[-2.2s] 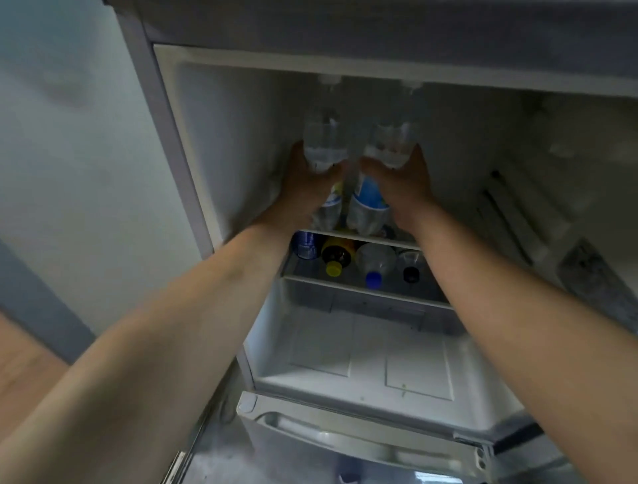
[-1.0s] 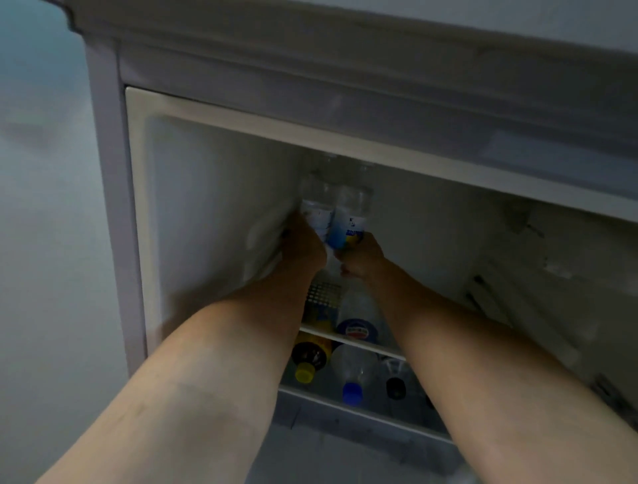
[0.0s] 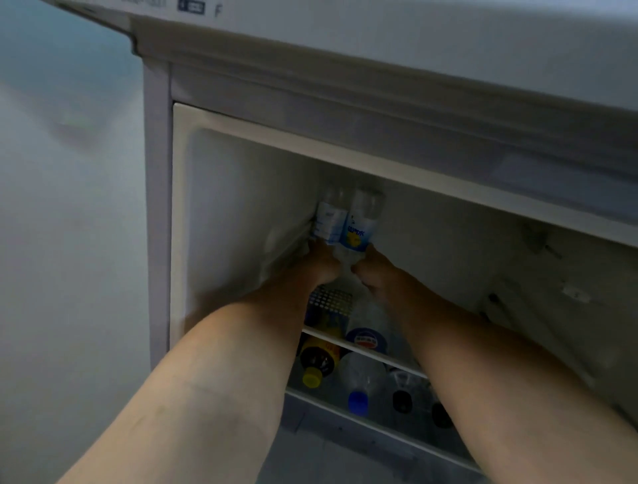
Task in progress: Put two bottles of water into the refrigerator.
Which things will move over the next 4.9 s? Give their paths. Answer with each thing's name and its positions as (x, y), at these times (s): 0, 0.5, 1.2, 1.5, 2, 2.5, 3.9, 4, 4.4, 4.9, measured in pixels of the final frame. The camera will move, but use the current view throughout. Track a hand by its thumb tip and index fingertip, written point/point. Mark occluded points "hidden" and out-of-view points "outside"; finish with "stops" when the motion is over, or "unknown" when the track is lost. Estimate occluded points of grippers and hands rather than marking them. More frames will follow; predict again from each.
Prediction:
left hand: (335, 259)/(318, 234) (335, 269)/(343, 273) (302, 351)/(314, 346) outside outside unknown
right hand: (355, 270)/(356, 245) (361, 260)/(356, 260) (384, 351)/(380, 383) outside unknown

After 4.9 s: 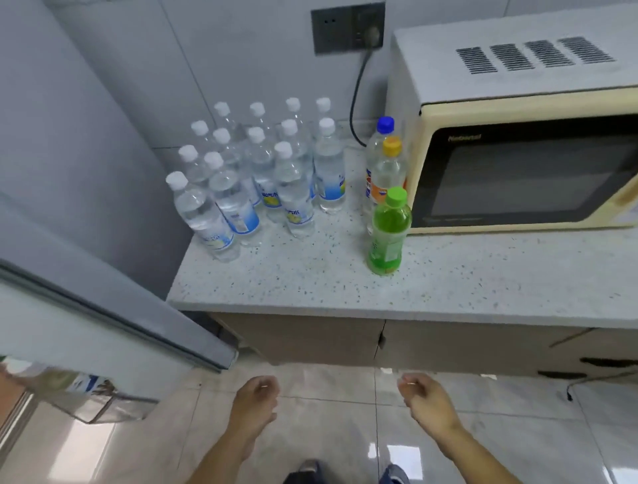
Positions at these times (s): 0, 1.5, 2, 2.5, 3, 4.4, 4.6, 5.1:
clear water bottle with blue label: (205, 220) (232, 270) (211, 466) outside outside outside outside outside
clear water bottle with blue label: (294, 194) (310, 239) (298, 359) outside outside outside outside outside
left hand: (276, 380)/(277, 384) (263, 270)/(226, 266) (235, 464)/(208, 438) outside outside outside outside outside
right hand: (400, 385)/(399, 386) (289, 256)/(309, 230) (283, 388)/(285, 356) outside outside outside outside outside

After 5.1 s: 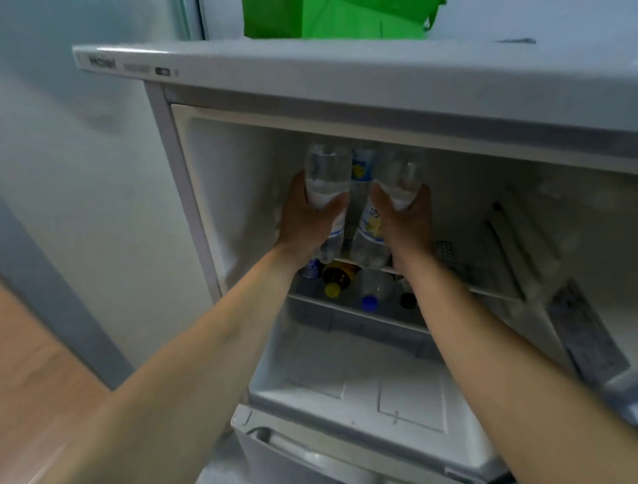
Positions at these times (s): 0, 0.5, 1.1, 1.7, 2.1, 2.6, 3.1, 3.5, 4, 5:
clear water bottle with blue label: (327, 195) (350, 187) (386, 176) (391, 168) (387, 172) (387, 172) hidden hidden hidden hidden
clear water bottle with blue label: (387, 205) (412, 190) (419, 179) (422, 173) (418, 177) (418, 177) hidden hidden hidden hidden
left hand: (346, 195)/(326, 177) (367, 179)/(341, 162) (398, 197)/(372, 163) (396, 185)/(367, 159) (373, 197)/(367, 179) (355, 286)/(357, 272) outside outside outside outside
right hand: (373, 184)/(397, 179) (398, 172)/(430, 162) (397, 193)/(420, 191) (410, 202)/(416, 199) (424, 199)/(436, 197) (429, 293)/(420, 290) outside unknown

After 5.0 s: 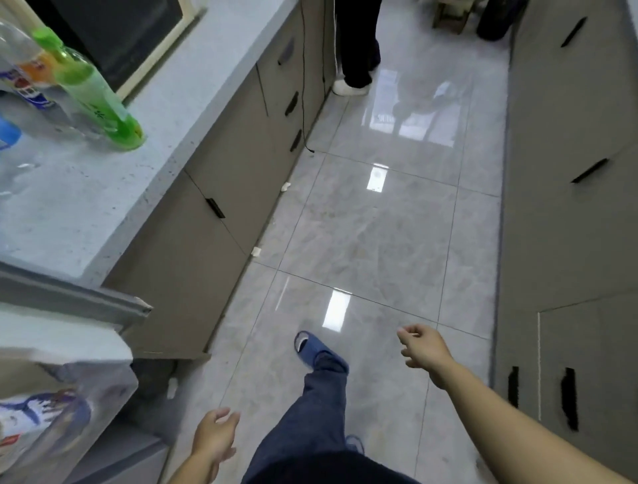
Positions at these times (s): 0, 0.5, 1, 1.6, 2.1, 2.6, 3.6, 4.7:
clear water bottle with blue label: hidden outside outside outside outside outside (21, 224) (146, 256)
clear water bottle with blue label: hidden outside outside outside outside outside (55, 160) (128, 188)
left hand: (236, 413)/(230, 413) (228, 279)/(226, 279) (194, 268)/(191, 276) outside outside outside (34, 176)/outside (120, 206)/(116, 226)
right hand: (400, 331)/(400, 337) (366, 246)/(371, 253) (278, 195)/(283, 198) outside outside outside (41, 160)/(14, 119) (119, 163)/(103, 161)

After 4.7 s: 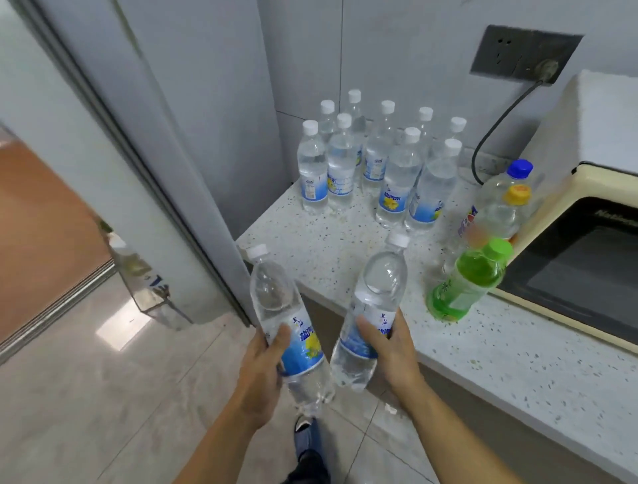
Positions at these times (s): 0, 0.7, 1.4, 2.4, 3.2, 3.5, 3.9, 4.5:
clear water bottle with blue label: (290, 331) outside outside outside outside outside (22, 13) outside
clear water bottle with blue label: (371, 311) (195, 447) outside outside outside (8, 84) (47, 16) outside
left hand: (289, 329)/(292, 318) outside outside outside outside outside (12, 13)/(15, 7) outside
right hand: (353, 321)/(365, 302) (164, 466)/(176, 442) outside outside outside/(2, 126) outside/(17, 77) (31, 12)/(60, 16) outside

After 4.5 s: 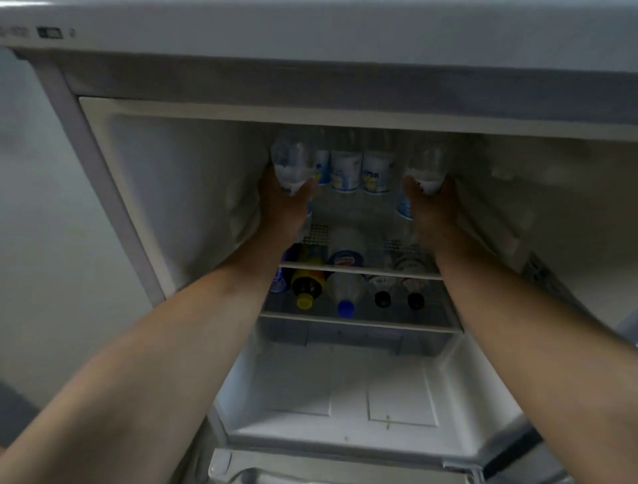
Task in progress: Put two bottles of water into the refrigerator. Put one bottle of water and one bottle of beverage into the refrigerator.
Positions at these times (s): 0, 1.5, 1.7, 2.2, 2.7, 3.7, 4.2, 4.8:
clear water bottle with blue label: (294, 180) (281, 169) (279, 172) (279, 178) (279, 178) hidden hidden hidden
clear water bottle with blue label: (423, 182) (411, 173) (411, 174) (410, 176) (410, 176) hidden hidden hidden
left hand: (311, 180)/(288, 170) (304, 205)/(262, 184) (302, 207)/(272, 185) (295, 237)/(288, 213) (352, 381)/(349, 354) outside outside outside
right hand: (406, 176)/(422, 170) (396, 199)/(402, 195) (398, 206)/(403, 195) (410, 238)/(402, 233) (424, 403)/(424, 396) unknown

